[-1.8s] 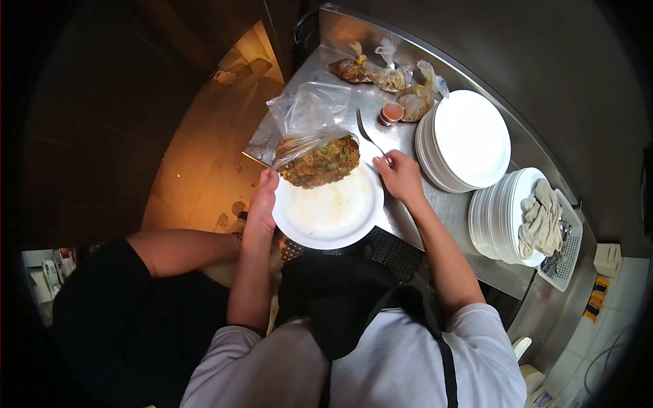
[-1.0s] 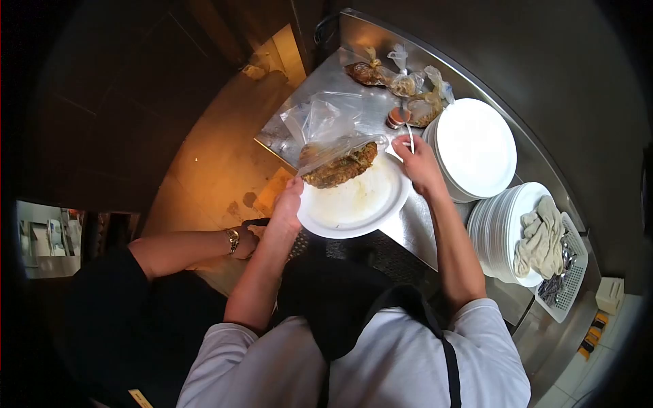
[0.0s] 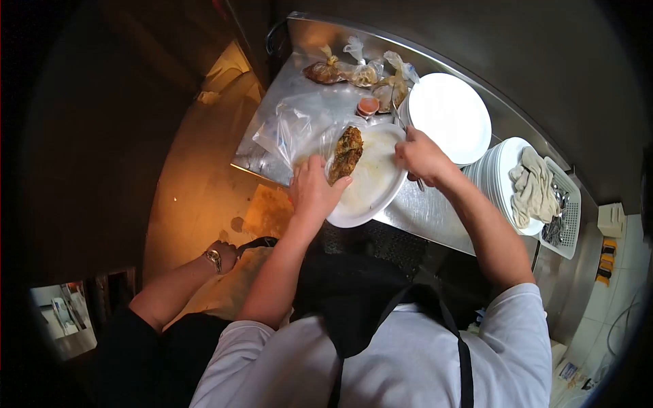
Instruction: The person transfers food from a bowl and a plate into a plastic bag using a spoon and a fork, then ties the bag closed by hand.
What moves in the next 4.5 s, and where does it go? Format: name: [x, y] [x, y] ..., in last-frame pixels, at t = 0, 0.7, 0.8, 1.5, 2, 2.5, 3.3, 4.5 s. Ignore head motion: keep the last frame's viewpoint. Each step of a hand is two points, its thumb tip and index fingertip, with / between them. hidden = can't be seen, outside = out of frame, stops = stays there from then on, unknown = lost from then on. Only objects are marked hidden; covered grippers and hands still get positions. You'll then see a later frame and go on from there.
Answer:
white dinner plate with food stains: [365, 175] [386, 216] [389, 225] [494, 366] [555, 284] stops
metal fork: [404, 133] [444, 204] [449, 225] [481, 399] [546, 312] [547, 304] [554, 293] [554, 293]
large clear plastic bag with fried food: [306, 143] [315, 144] [315, 142] [323, 143] [318, 142] [318, 142] [318, 142] [340, 174]
left hand: [343, 178]/[323, 167] [341, 180]/[329, 161] [340, 180]/[327, 161] [328, 156]/[309, 143] [439, 274]/[439, 262] [415, 271]/[411, 262] [339, 191]/[308, 189] [302, 204]/[299, 205]
right hand: [397, 149]/[398, 147] [426, 234]/[433, 209] [427, 249]/[436, 225] [479, 386]/[483, 388] [551, 305]/[546, 310] [547, 294]/[544, 299] [476, 257]/[487, 244] [401, 213]/[405, 198]

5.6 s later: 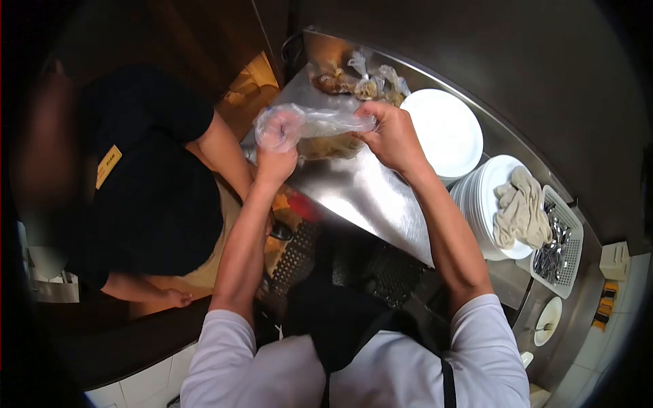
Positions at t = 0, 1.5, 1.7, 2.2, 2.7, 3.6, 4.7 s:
large clear plastic bag with fried food: [324, 133] [379, 221] [376, 223] [453, 223] [333, 222] [346, 221] [348, 204]
brown fried omelette: [329, 147] [380, 230] [373, 234] [460, 237] [334, 227] hidden hidden
left hand: [296, 127]/[296, 122] [385, 248]/[393, 228] [382, 252]/[398, 243] [491, 310]/[487, 304] [331, 233]/[332, 235] [352, 232]/[350, 223] [340, 194]/[340, 187]
right hand: [352, 132]/[361, 118] [432, 237]/[433, 237] [440, 269]/[449, 265] [352, 325]/[370, 273] [345, 253]/[345, 245] [353, 236]/[352, 221] [348, 194]/[356, 193]

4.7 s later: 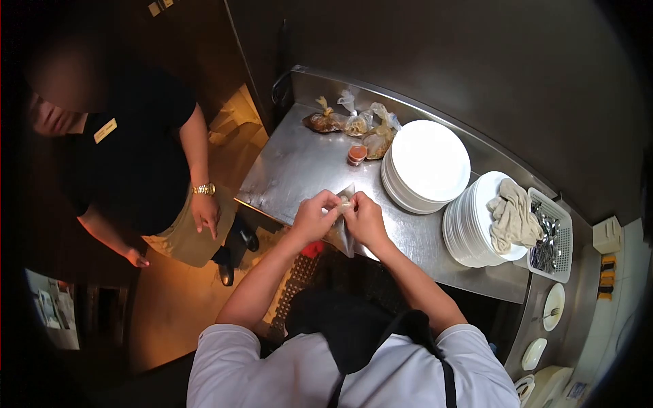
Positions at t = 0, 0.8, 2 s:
large clear plastic bag with fried food: [343, 226] [342, 221] [292, 168]
left hand: [338, 208]/[337, 202] [335, 207]/[330, 199] [231, 244]/[229, 243]
right hand: [345, 207]/[353, 205] [335, 195]/[334, 190] [407, 330]/[405, 329]

